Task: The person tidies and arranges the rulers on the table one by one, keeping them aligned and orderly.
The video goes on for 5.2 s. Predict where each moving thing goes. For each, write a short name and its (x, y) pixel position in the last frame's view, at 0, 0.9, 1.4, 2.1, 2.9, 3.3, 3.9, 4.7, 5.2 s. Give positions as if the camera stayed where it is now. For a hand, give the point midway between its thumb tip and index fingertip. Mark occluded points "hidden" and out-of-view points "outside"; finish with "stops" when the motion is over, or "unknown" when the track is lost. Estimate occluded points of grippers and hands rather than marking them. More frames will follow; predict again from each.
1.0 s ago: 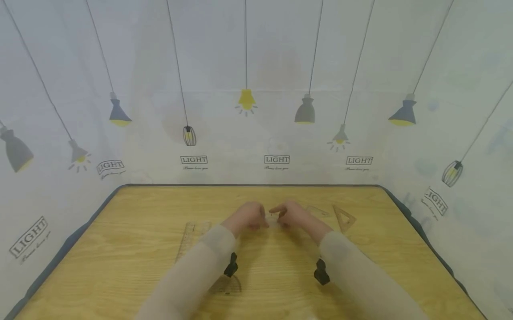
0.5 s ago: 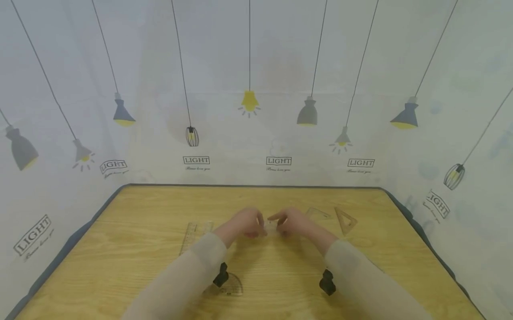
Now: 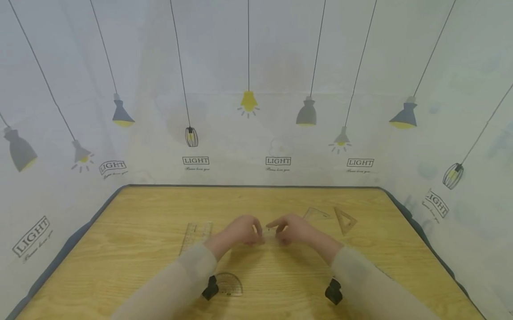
clear plastic protractor: (269, 236) (264, 257) (263, 267) (263, 281) (264, 285) (263, 286) (263, 288) (269, 285) (269, 285)
left hand: (263, 236) (258, 252) (258, 260) (256, 272) (256, 275) (257, 275) (258, 272) (273, 258) (288, 248)
right hand: (272, 228) (269, 245) (267, 255) (267, 266) (267, 269) (267, 270) (269, 268) (289, 252) (303, 239)

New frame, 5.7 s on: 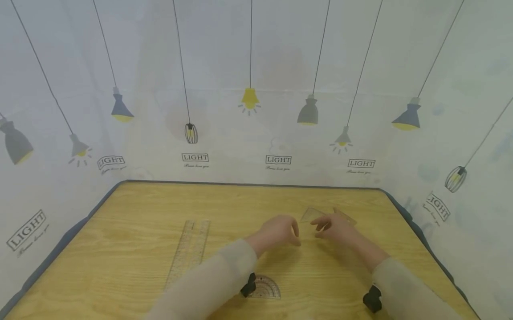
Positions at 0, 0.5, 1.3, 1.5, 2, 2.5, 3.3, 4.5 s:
left hand: (297, 237) (300, 226) (302, 215) (303, 215) (303, 215) (302, 216) (301, 215) (297, 219)
right hand: (311, 226) (315, 219) (316, 211) (316, 211) (316, 213) (316, 212) (315, 210) (312, 215)

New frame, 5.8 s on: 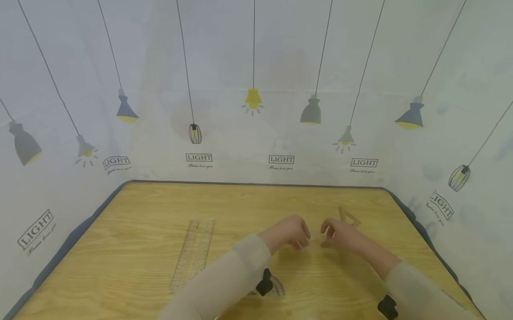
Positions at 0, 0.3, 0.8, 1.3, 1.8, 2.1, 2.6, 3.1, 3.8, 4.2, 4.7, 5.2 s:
clear triangle ruler: (315, 240) (316, 247) (313, 256) (311, 265) (308, 276) (308, 282) (308, 284) (308, 285) stops
left hand: (306, 238) (306, 244) (302, 251) (301, 260) (297, 269) (297, 273) (297, 275) (298, 275) (297, 276) (297, 276) (298, 274) (310, 262)
right hand: (319, 236) (320, 242) (318, 248) (316, 254) (312, 264) (312, 268) (312, 270) (312, 271) (311, 271) (312, 272) (312, 270) (323, 258)

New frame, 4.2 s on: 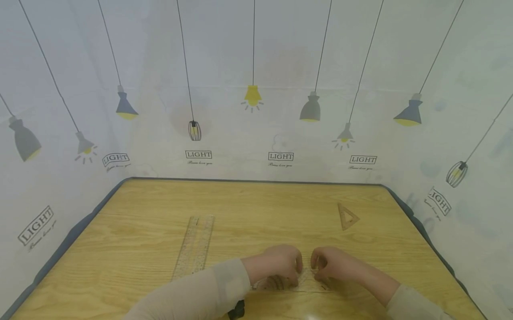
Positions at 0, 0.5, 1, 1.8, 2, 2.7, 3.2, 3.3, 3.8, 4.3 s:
left hand: (297, 272) (298, 270) (309, 257) (326, 234) (328, 229) (334, 213) (338, 214) (338, 216) (339, 213) (334, 210)
right hand: (311, 267) (311, 266) (321, 254) (346, 226) (348, 223) (346, 215) (344, 219) (344, 218) (343, 215) (340, 214)

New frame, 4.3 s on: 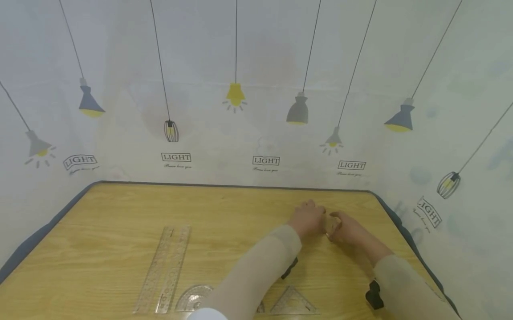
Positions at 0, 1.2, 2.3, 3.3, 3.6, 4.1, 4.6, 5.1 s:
brown translucent triangle ruler: (330, 226) (322, 232) (327, 253) (339, 275) (342, 283) (343, 294) (345, 299) (345, 299)
left hand: (321, 218) (309, 225) (313, 248) (322, 271) (324, 280) (324, 289) stops
right hand: (328, 222) (323, 227) (329, 242) (340, 261) (342, 267) (344, 274) (345, 278) (342, 280)

